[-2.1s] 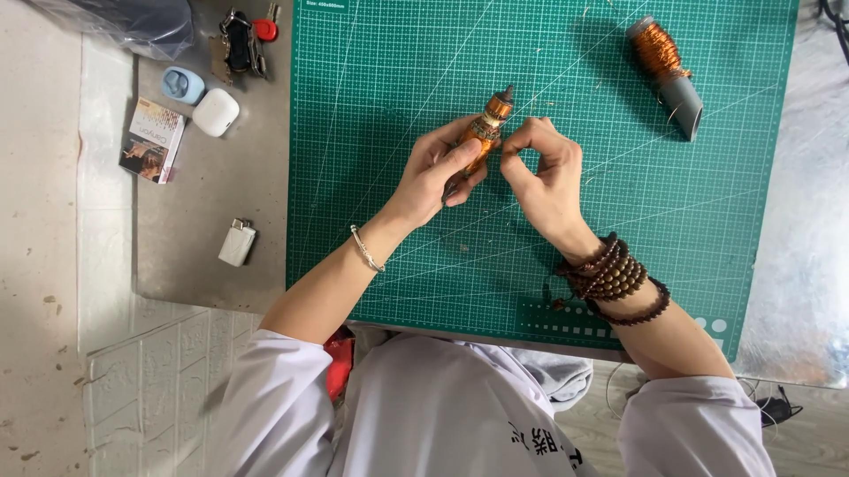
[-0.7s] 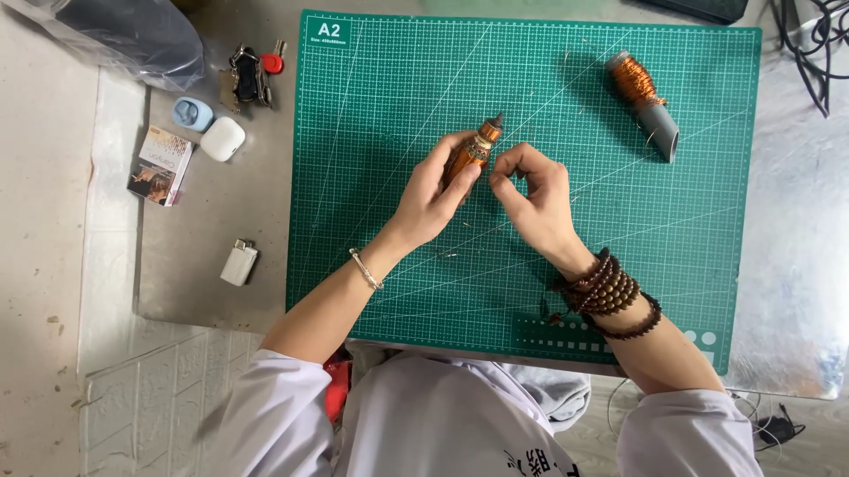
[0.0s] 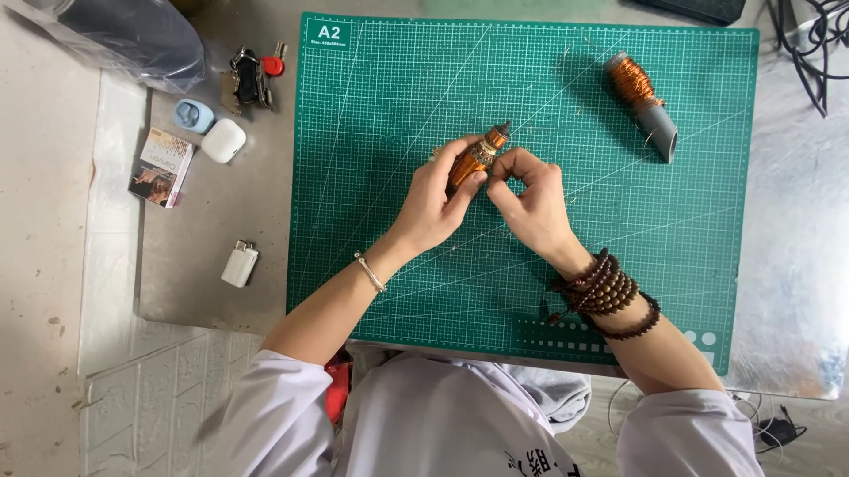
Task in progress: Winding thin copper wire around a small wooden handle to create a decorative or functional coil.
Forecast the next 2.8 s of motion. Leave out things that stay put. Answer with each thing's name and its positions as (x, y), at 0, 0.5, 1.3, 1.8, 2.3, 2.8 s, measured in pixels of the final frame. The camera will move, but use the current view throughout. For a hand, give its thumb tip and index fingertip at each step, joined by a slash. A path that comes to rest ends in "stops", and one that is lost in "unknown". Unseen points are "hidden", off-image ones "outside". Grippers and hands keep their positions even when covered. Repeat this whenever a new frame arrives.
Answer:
copper-wound motor armature: (476, 160) (478, 162) (463, 155) (453, 144) (468, 152) (470, 159)
left hand: (478, 175)/(480, 141) (483, 178)/(482, 139) (469, 172)/(465, 135) (457, 160)/(458, 125) (469, 166)/(476, 134) (462, 161)/(481, 138)
right hand: (494, 182)/(491, 182) (487, 177)/(492, 185) (507, 175)/(502, 177) (508, 178)/(503, 172) (484, 170)/(492, 153) (487, 170)/(482, 177)

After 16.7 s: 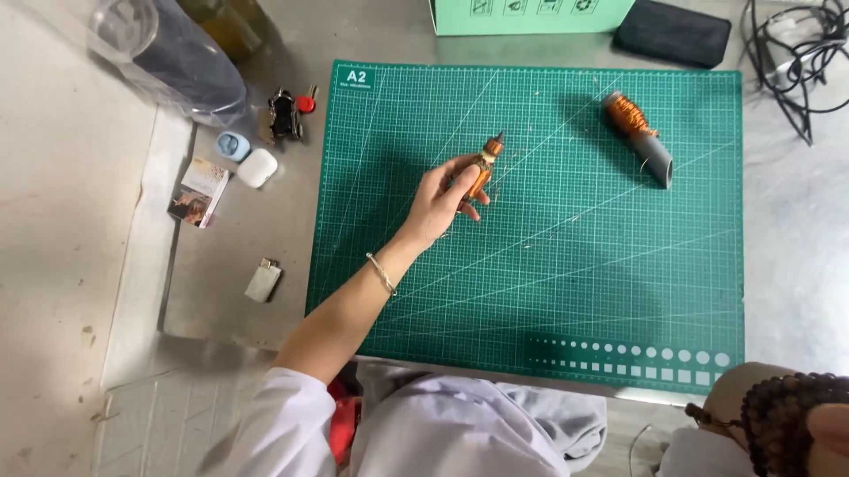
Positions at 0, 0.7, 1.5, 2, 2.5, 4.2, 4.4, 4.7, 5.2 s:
left hand: (478, 170)/(484, 159) (475, 171)/(484, 161) (473, 171)/(483, 160) (472, 171)/(480, 162) (474, 171)/(483, 162) (477, 177)/(484, 166) (476, 177)/(484, 165) (480, 178)/(485, 161) (483, 190)/(481, 160)
right hand: (794, 421)/(791, 413) (461, 360)/(457, 356) (328, 356)/(326, 356) (336, 320)/(335, 320) (232, 338)/(240, 345) unknown

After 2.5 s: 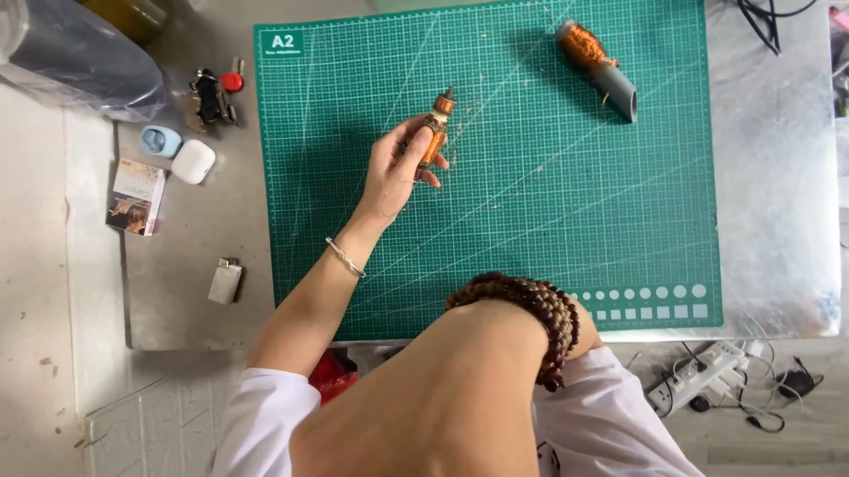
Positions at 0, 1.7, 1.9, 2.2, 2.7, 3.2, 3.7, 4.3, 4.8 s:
left hand: (429, 132)/(439, 119) (434, 138)/(442, 123) (433, 138)/(441, 123) (436, 138)/(440, 118) (440, 152)/(433, 118) (432, 150)/(436, 121) (427, 146)/(432, 121) (432, 149)/(437, 128) (434, 150)/(442, 130)

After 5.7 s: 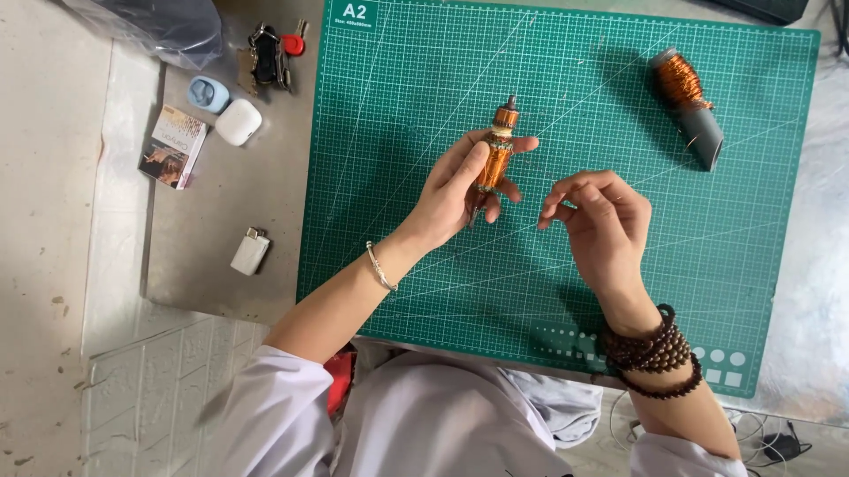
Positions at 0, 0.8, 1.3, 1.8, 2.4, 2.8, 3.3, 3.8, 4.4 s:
copper-wound motor armature: (495, 159) (465, 134) (462, 133) (463, 132) (465, 136) (463, 134) (467, 140) (448, 127) (488, 151)
left hand: (485, 145)/(511, 137) (457, 117)/(474, 119) (454, 114)/(472, 115) (453, 115)/(474, 117) (458, 122)/(478, 120) (455, 121)/(476, 118) (459, 131)/(476, 122) (442, 111)/(456, 111) (492, 151)/(500, 137)
right hand: (587, 187)/(561, 195) (589, 219)/(574, 241) (615, 188)/(593, 179) (622, 194)/(596, 191) (567, 227)/(592, 255) (640, 183)/(625, 181) (607, 186)/(659, 120) (573, 205)/(570, 208) (653, 226)/(630, 232)

